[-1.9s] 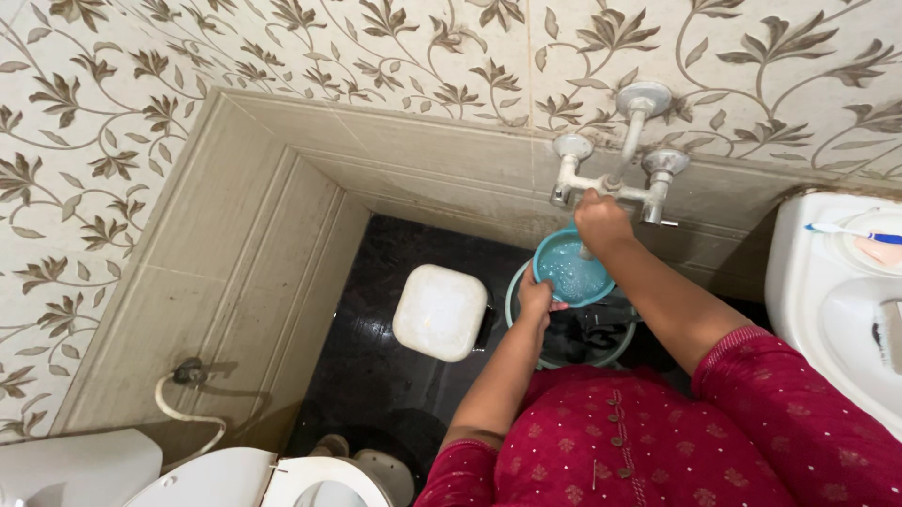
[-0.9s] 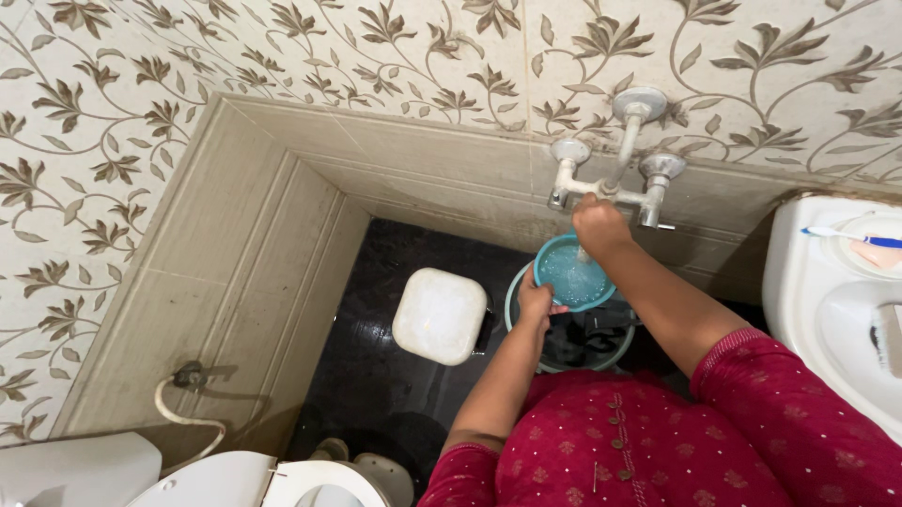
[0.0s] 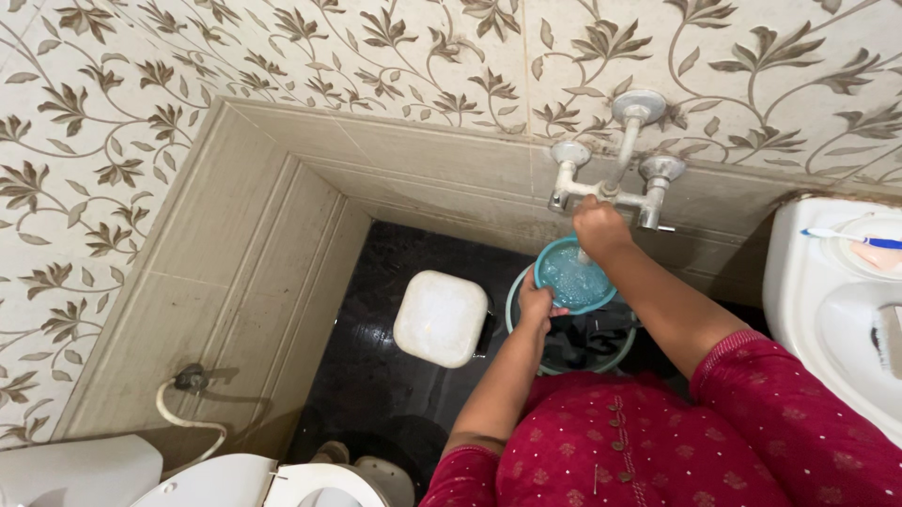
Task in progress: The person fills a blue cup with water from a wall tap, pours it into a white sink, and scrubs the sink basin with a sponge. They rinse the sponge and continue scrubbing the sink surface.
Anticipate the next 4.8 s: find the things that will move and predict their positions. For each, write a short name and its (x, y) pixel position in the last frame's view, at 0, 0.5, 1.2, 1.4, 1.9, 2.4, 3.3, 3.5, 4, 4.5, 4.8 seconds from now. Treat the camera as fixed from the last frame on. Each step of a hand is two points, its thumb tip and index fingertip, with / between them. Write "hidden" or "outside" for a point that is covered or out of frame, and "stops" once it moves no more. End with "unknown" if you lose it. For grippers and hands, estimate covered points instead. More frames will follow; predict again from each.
blue plastic mug: (576, 276) (576, 274) (579, 272) (581, 276) (611, 307) (741, 339) outside outside outside outside outside
left hand: (552, 294)/(541, 261) (552, 294)/(542, 260) (553, 291)/(541, 258) (556, 294)/(543, 261) (580, 320)/(576, 284) (684, 300)/(686, 297) (783, 317)/(783, 289) (804, 349)/(791, 307) (795, 335)/(781, 289) (811, 354)/(812, 321) (827, 370)/(815, 348)
right hand: (588, 222)/(588, 218) (591, 222)/(591, 217) (586, 213)/(589, 212) (592, 215)/(593, 210) (636, 359)/(626, 333) (747, 401)/(764, 399) outside outside outside outside outside

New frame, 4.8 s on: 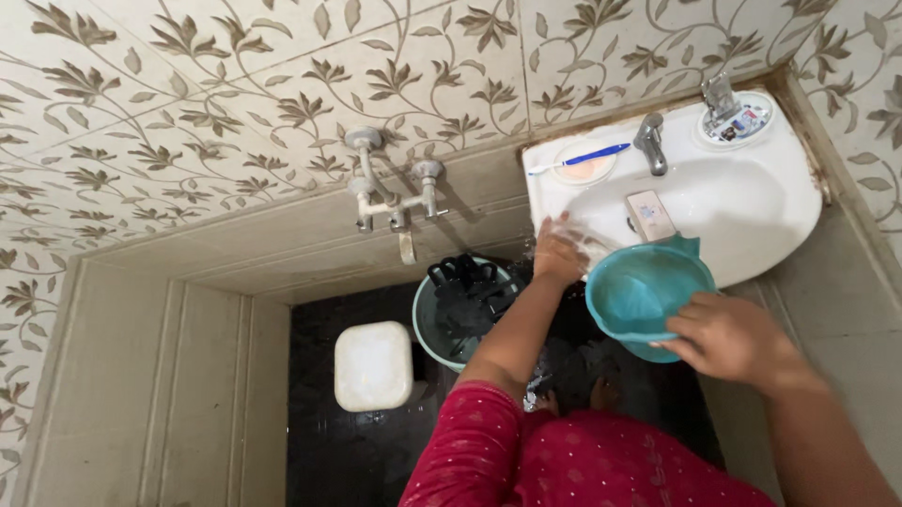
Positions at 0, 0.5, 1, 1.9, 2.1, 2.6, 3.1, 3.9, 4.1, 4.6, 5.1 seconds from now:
blue plastic mug: (650, 296) (724, 366) (734, 311) (728, 334) (680, 318) (660, 310) (625, 260) (721, 328) (713, 315) (820, 388) (812, 386)
pale rectangular sponge: (651, 215) (651, 215) (651, 215) (539, 222) (535, 216) (584, 256) (558, 220) (568, 228) (614, 253) (701, 252) (639, 255)
left hand: (587, 263)/(583, 251) (643, 303)/(638, 271) (635, 257)/(623, 227) (548, 257)/(551, 220) (549, 239)/(546, 204) (588, 280)/(591, 247) (560, 244)/(559, 218) (574, 256)/(583, 225) (620, 280)/(626, 248) (709, 278)/(715, 246) (654, 258)/(636, 245)
right hand: (658, 350)/(669, 335) (721, 395)/(728, 371) (742, 370)/(762, 358) (732, 382)/(755, 364) (681, 357)/(698, 334) (662, 343)/(674, 319) (644, 310)/(663, 291) (709, 356)/(736, 333) (719, 360)/(747, 342) (807, 420)/(843, 420) (794, 423)/(834, 423)

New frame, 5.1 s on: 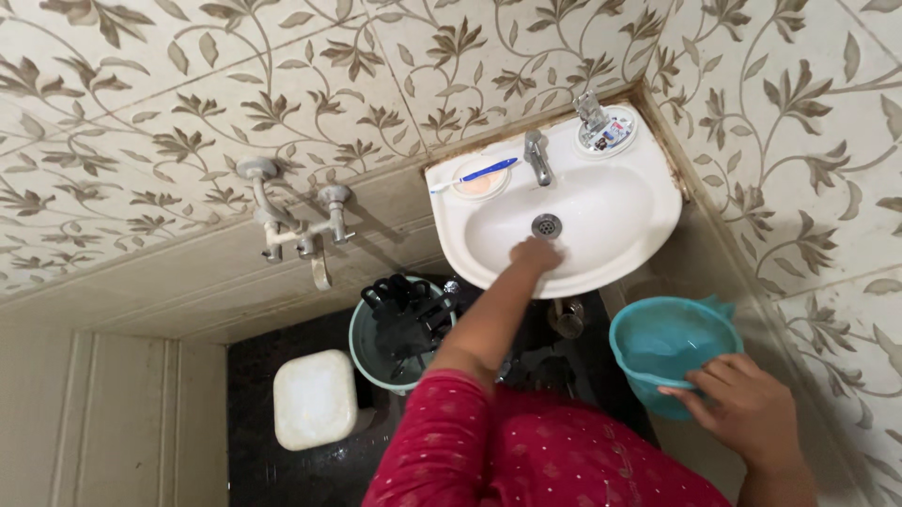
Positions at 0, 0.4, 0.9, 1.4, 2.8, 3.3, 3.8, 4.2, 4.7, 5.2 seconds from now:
blue plastic mug: (674, 351) (627, 324) (495, 305) (488, 257) (466, 243) (516, 218) (456, 257) (475, 256) (507, 251) (553, 229)
pale rectangular sponge: (550, 249) (549, 229) (543, 227) (536, 243) hidden hidden (629, 196) (641, 216) (641, 218) (599, 257)
left hand: (562, 251)/(548, 241) (566, 290)/(575, 255) (496, 355)/(468, 338) (502, 309)/(490, 284) (475, 295)/(469, 278) (529, 260)/(537, 253) (474, 300)/(449, 294) (489, 301)/(467, 295) (513, 299)/(505, 288) (566, 276)/(575, 271)
right hand: (663, 386)/(693, 381) (636, 365)/(649, 351) (543, 240)/(545, 230) (532, 249)/(536, 229) (499, 273)/(507, 254) (580, 239)/(581, 227) (631, 221)/(623, 197) (625, 236)/(626, 213) (622, 238)/(621, 212) (587, 283)/(587, 263)

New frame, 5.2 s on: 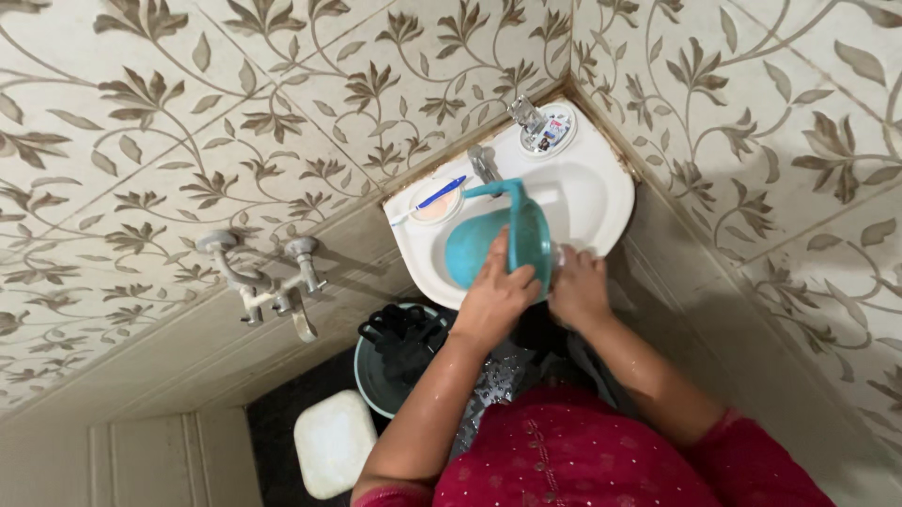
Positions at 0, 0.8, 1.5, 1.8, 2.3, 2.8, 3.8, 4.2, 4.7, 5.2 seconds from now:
blue plastic mug: (499, 246) (438, 298) (425, 326) (439, 317) (507, 192) (484, 223) (515, 232) (481, 151) (384, 397) (396, 390)
pale rectangular sponge: (562, 258) (584, 232) (567, 226) (550, 241) (591, 180) (577, 218) (553, 241) (543, 250) (509, 237) (558, 214)
left hand: (521, 290)/(529, 283) (454, 339)/(423, 340) (437, 370)/(413, 371) (450, 356)/(430, 350) (537, 219)/(550, 208) (509, 250)/(483, 241) (474, 202)/(467, 210) (408, 141)/(430, 153) (389, 395)/(370, 395) (391, 385)/(380, 389)
right hand: (558, 284)/(555, 264) (577, 255)/(568, 229) (561, 249)/(552, 226) (550, 256)/(540, 235) (584, 207)/(579, 185) (575, 239)/(566, 212) (544, 274)/(545, 256) (547, 268)/(535, 247) (510, 246)/(512, 217) (557, 239)/(548, 208)

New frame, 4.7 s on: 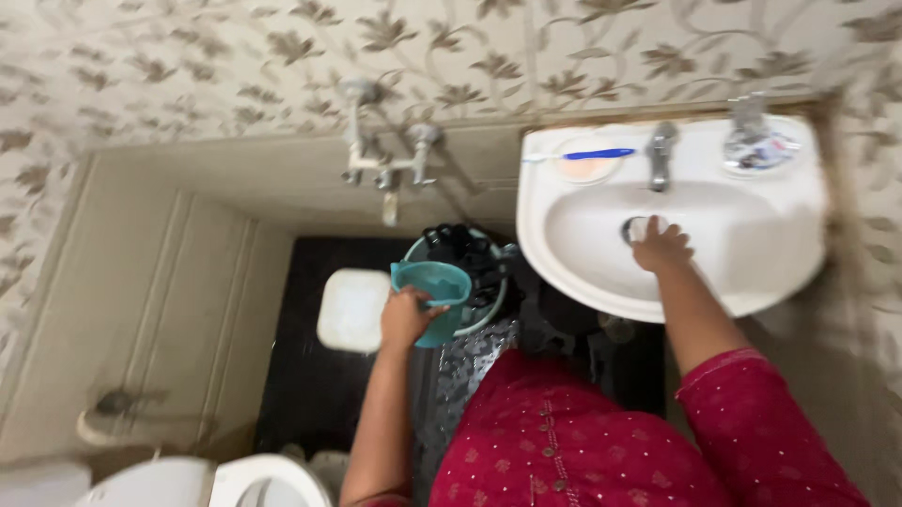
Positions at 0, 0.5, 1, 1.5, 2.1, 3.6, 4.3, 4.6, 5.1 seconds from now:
blue plastic mug: (433, 297) (439, 293) (441, 269) stops
pale rectangular sponge: (643, 230) (715, 239) (611, 247) (613, 254) (615, 238) (733, 253) (737, 236) (595, 245) (642, 246)
left hand: (449, 308)/(431, 297) (444, 292)/(432, 289) (515, 240)/(515, 230) (589, 249)/(591, 243) (590, 228)/(587, 230) (585, 241)/(579, 242) (583, 236)/(576, 238) stops
right hand: (637, 239)/(659, 211) (694, 263)/(707, 226) (607, 267)/(623, 239) (603, 263)/(622, 247) (607, 263)/(624, 233) (697, 281)/(713, 248) (718, 266)/(721, 238) (589, 271)/(597, 241) (624, 268)/(637, 237)

